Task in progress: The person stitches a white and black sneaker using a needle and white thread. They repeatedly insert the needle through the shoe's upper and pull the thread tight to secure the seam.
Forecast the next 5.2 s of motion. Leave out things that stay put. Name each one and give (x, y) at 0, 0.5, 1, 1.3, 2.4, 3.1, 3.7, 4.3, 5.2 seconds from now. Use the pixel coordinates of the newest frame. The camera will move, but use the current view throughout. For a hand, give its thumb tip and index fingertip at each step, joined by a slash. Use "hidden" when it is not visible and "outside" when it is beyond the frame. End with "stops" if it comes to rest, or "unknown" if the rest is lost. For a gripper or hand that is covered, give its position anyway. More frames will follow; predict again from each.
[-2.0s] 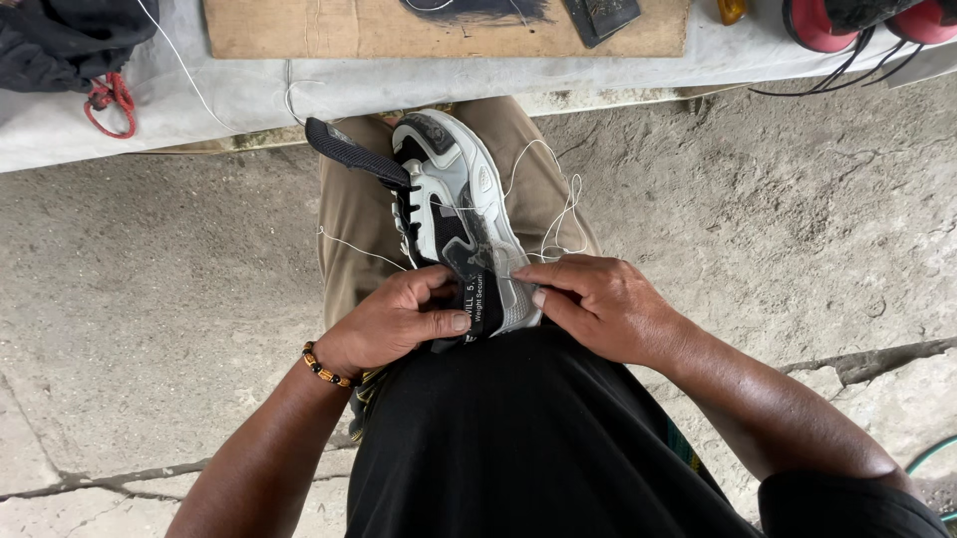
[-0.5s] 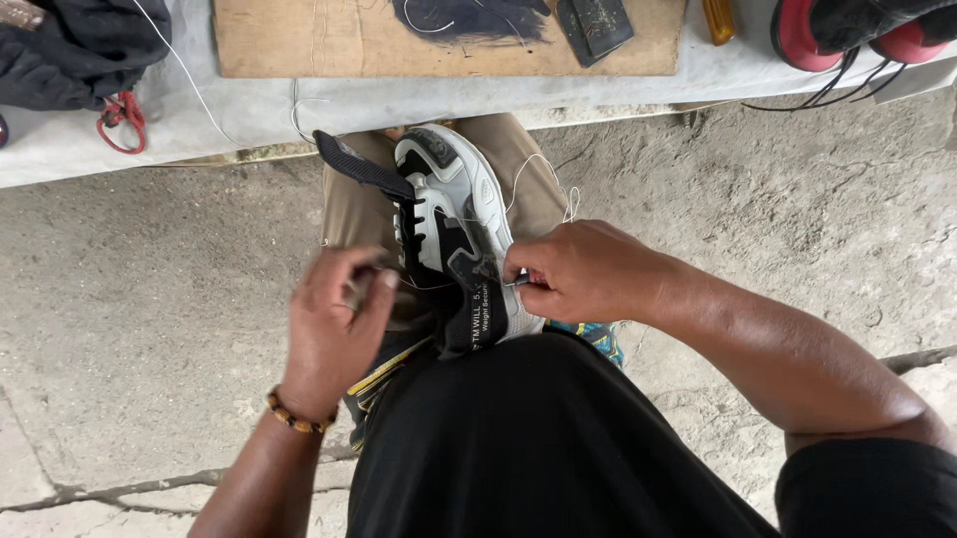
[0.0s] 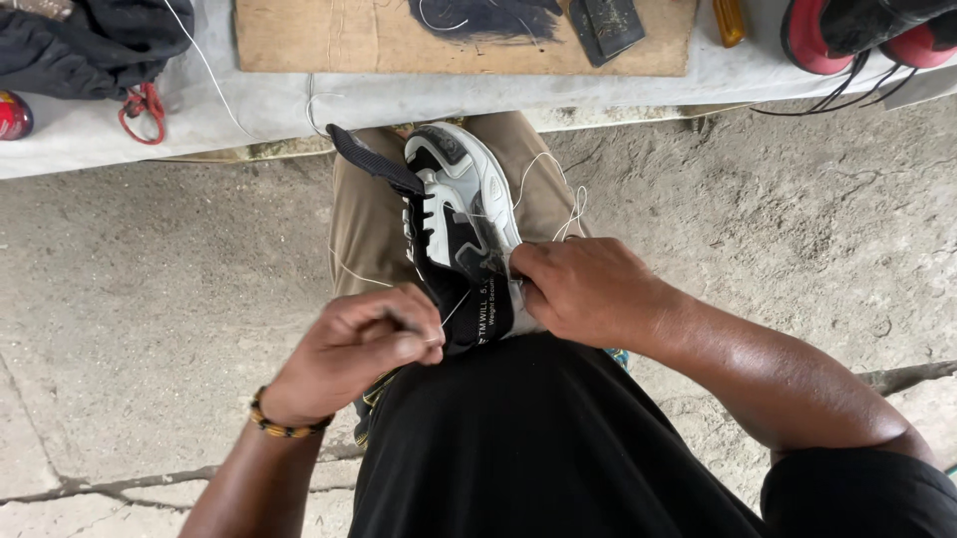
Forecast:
white and black sneaker: (465, 236) (469, 236) (473, 234) (470, 233) (474, 237) (471, 197) (477, 239) (494, 286) (475, 201)
red-handled stitching awl: (526, 276) (520, 278) (560, 271) (541, 302) (542, 276) (631, 298) (582, 240) (560, 257) (658, 223)
white thread: (547, 187) (549, 186) (562, 221) (562, 236) (568, 214) (571, 233) (552, 206) (545, 177) (565, 231)
left hand: (422, 344)/(431, 343) (478, 296)/(489, 291) (468, 295)/(474, 284) (461, 293)/(447, 296) (448, 278)/(455, 244) (544, 249)/(545, 243) (525, 259)/(511, 200) (532, 211)/(529, 191) (546, 296)/(547, 259)
right hand: (525, 292)/(525, 277) (519, 292)/(523, 277) (520, 286)/(572, 258) (554, 307)/(537, 310) (550, 280)/(542, 268) (600, 328)/(574, 279) (546, 260)/(540, 248) (519, 270)/(524, 277) (617, 237)/(613, 214)

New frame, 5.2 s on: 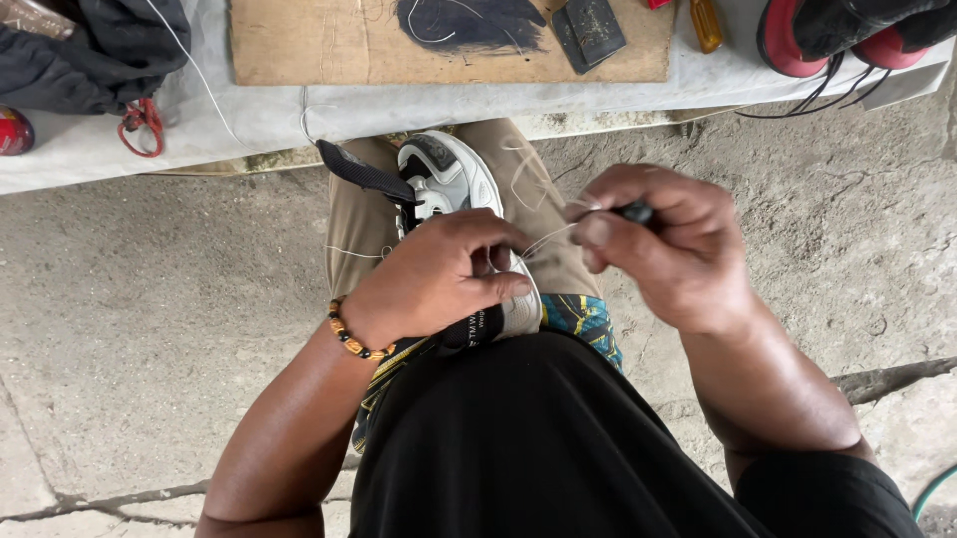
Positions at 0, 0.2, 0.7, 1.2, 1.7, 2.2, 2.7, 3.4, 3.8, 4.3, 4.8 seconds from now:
white and black sneaker: (461, 202) (452, 180) (459, 202) (474, 239) (465, 241) (459, 233) stops
red-handled stitching awl: (631, 214) (631, 188) (663, 188) (592, 234) (531, 263) (560, 284) (549, 296) (551, 291) (534, 297) (533, 296) (528, 289)
white thread: (547, 227) (550, 182) (558, 221) (549, 203) (529, 237) (529, 264) (523, 274) (547, 233) stops
left hand: (532, 291)/(532, 256) (541, 244)/(538, 233) (523, 277)/(532, 245) (447, 212)/(458, 198) (432, 285)/(423, 263) (418, 329)/(415, 357) (438, 295)/(411, 300) (467, 327)/(469, 290) (476, 323)/(485, 301) (476, 320)/(480, 306) (486, 330)/(490, 311)
right hand: (594, 229)/(588, 207) (595, 191)/(585, 155) (620, 202)/(614, 185) (579, 233)/(595, 235) (526, 263)/(523, 259) (550, 257)/(549, 275) (529, 269)/(530, 285) (540, 314)/(525, 275) (538, 309)/(518, 284) (541, 306)/(517, 286) (535, 297)/(533, 302)

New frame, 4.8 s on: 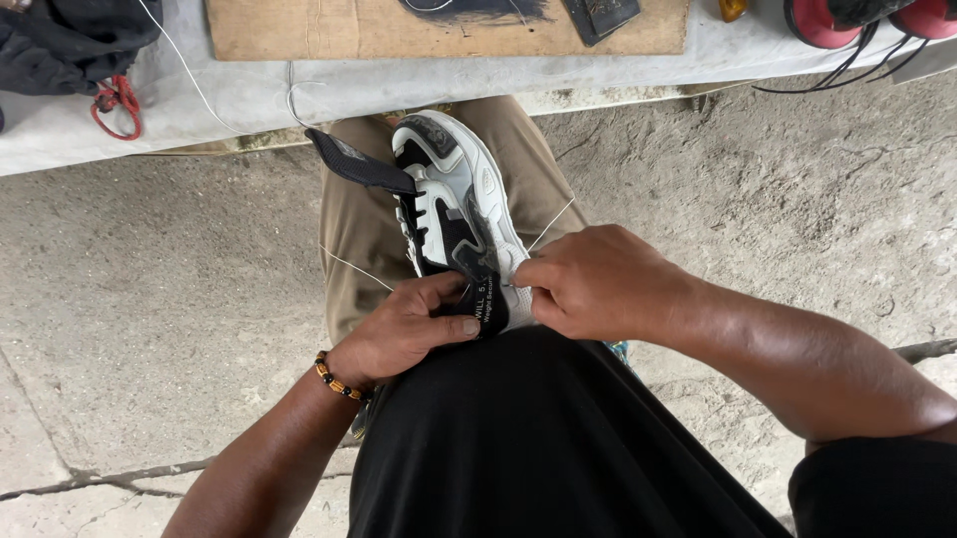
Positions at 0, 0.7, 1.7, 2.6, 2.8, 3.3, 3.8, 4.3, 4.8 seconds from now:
white and black sneaker: (461, 221) (451, 233) (457, 231) (459, 228) (464, 231) (460, 231) (457, 213) (435, 153) (486, 276)
red-handled stitching awl: (530, 281) (523, 271) (524, 276) (557, 282) (537, 280) (515, 271) (589, 290) (544, 257) (646, 200)
white thread: (550, 223) (550, 223) (549, 221) (533, 262) (532, 246) (515, 266) (549, 278) (555, 235) (571, 184)
left hand: (485, 324)/(489, 304) (480, 322)/(480, 310) (450, 287)/(476, 276) (448, 290)/(427, 297) (378, 257)/(361, 276) (380, 255)/(370, 239) (521, 294)/(528, 271) (542, 240)/(545, 223) (535, 234)/(519, 229)
right hand: (537, 290)/(535, 294) (527, 289)/(521, 277) (516, 286)/(528, 266) (571, 291)/(547, 293) (544, 292)/(523, 279) (525, 273)/(513, 259) (593, 309)/(562, 313) (504, 271)/(491, 238) (604, 208)/(601, 156)

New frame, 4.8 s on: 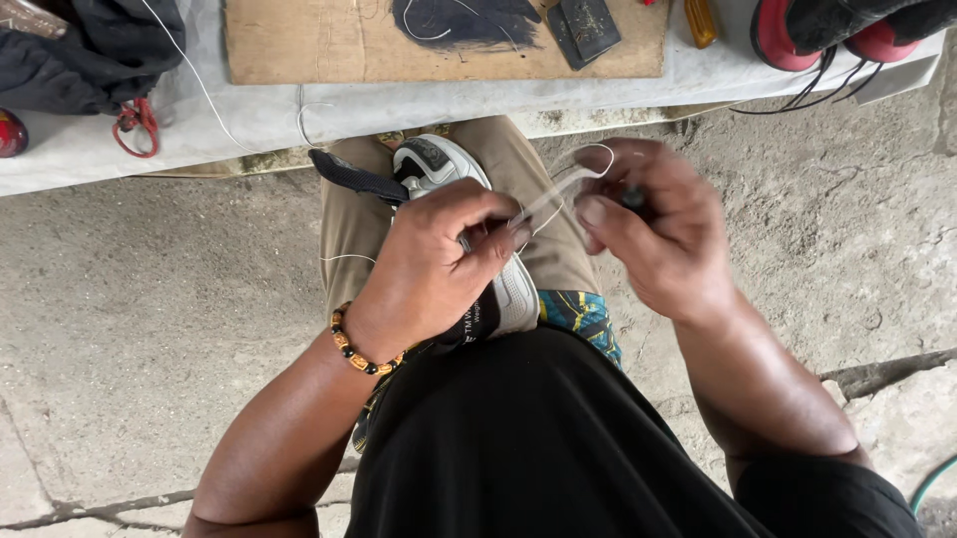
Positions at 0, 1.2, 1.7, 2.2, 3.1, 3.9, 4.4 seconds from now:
white and black sneaker: (486, 269) (467, 241) (466, 240) (464, 241) (464, 241) (459, 235) (457, 232)
red-handled stitching awl: (630, 197) (648, 192) (591, 223) (560, 232) (528, 246) (550, 282) (545, 288)
white thread: (562, 188) (554, 231) (532, 204) (525, 223) (540, 191) (524, 263) (509, 277)
left hand: (530, 232)/(516, 227) (420, 243)/(433, 218) (427, 280)/(422, 267) (427, 285)/(428, 277) (442, 294)/(440, 290) (438, 299)/(428, 286) (402, 272)/(367, 287)
right hand: (593, 206)/(588, 159) (616, 208)/(606, 182) (575, 210)/(560, 191) (544, 226)/(538, 223) (530, 251)/(511, 232) (532, 251)/(524, 268) (522, 258)/(520, 277)

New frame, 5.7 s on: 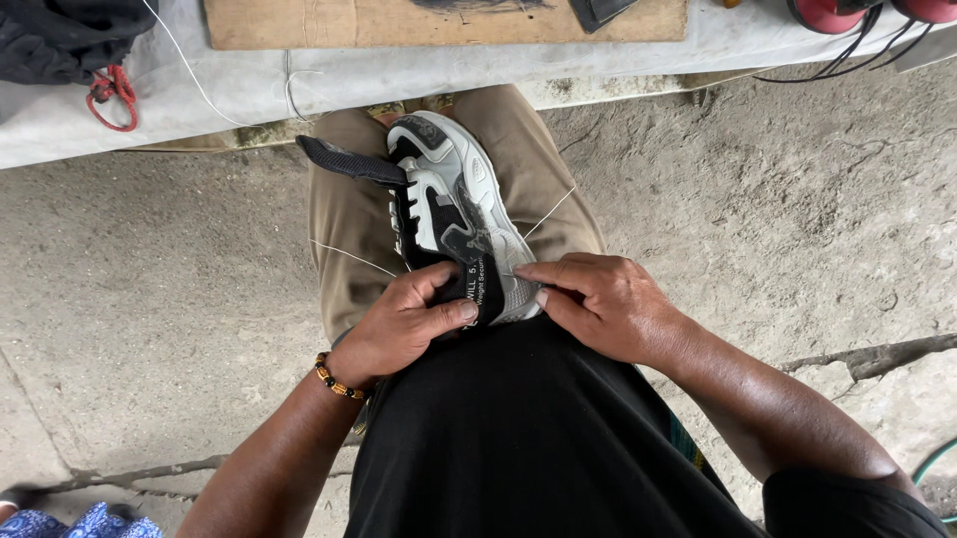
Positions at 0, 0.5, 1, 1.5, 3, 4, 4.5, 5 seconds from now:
white and black sneaker: (459, 220) (461, 219) (457, 218) (450, 225) (462, 223) (464, 226) (465, 227) (455, 199)
red-handled stitching awl: (535, 284) (531, 283) (528, 273) (525, 264) (541, 268) (527, 255) (539, 262) (627, 297)
white thread: (549, 214) (549, 214) (549, 214) (549, 214) (550, 214) (534, 234) (542, 235) (573, 277)
left hand: (469, 305)/(476, 292) (469, 307)/(476, 295) (477, 310)/(482, 294) (492, 293)/(493, 287) (456, 287)/(477, 273) (362, 250)/(339, 263) (414, 261)/(407, 236) (548, 276)/(549, 262)
right hand: (539, 292)/(519, 270) (540, 287)/(516, 274) (527, 288)/(533, 286) (531, 278)/(523, 264) (523, 280)/(554, 259) (537, 262)/(527, 246) (553, 261)/(545, 252) (646, 310)/(602, 304)

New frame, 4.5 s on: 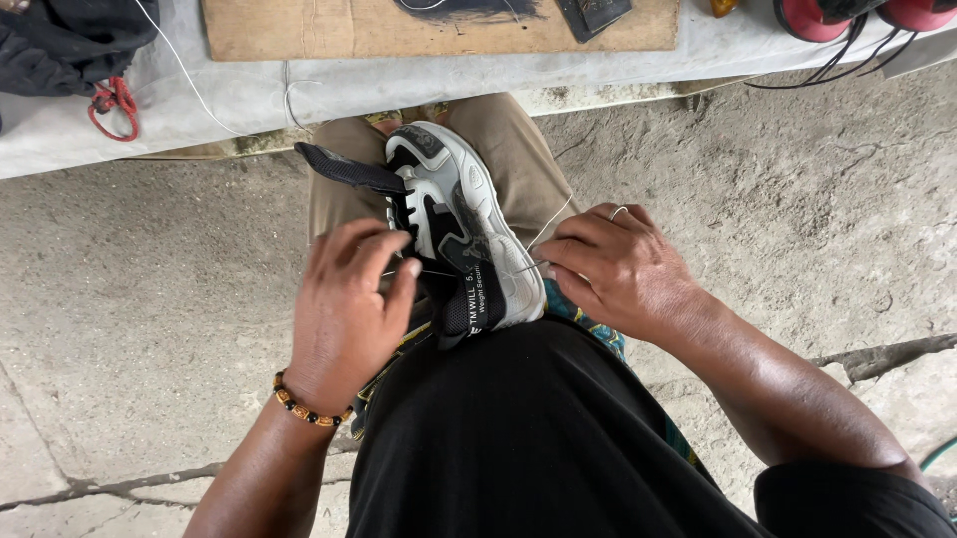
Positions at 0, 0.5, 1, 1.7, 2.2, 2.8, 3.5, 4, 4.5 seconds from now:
white and black sneaker: (462, 232) (452, 205) (494, 287) (489, 288) (445, 190) (478, 275) (483, 284) (499, 290) (480, 272)
red-handled stitching awl: (535, 266) (620, 299) (556, 247) (561, 230) (617, 227) (560, 241) (552, 249) (585, 200) (550, 233)
white thread: (538, 239) (568, 280) (560, 195) (539, 192) (551, 227) (535, 203) (537, 202) (575, 167) (522, 180)
left hand: (412, 266)/(405, 241) (543, 279)/(545, 266) (535, 209)/(535, 197) (540, 208)/(533, 198) (532, 285)/(533, 247) (516, 187)/(507, 167) (536, 181)/(530, 166) (557, 210)/(546, 200) (504, 184)/(506, 166)
right hand: (549, 265)/(541, 256) (639, 312)/(596, 306) (517, 267)/(506, 220) (529, 249)/(526, 237) (570, 244)/(561, 223) (521, 259)/(517, 250) (509, 263)/(508, 258) (553, 208)/(543, 174) (516, 252)/(520, 245)

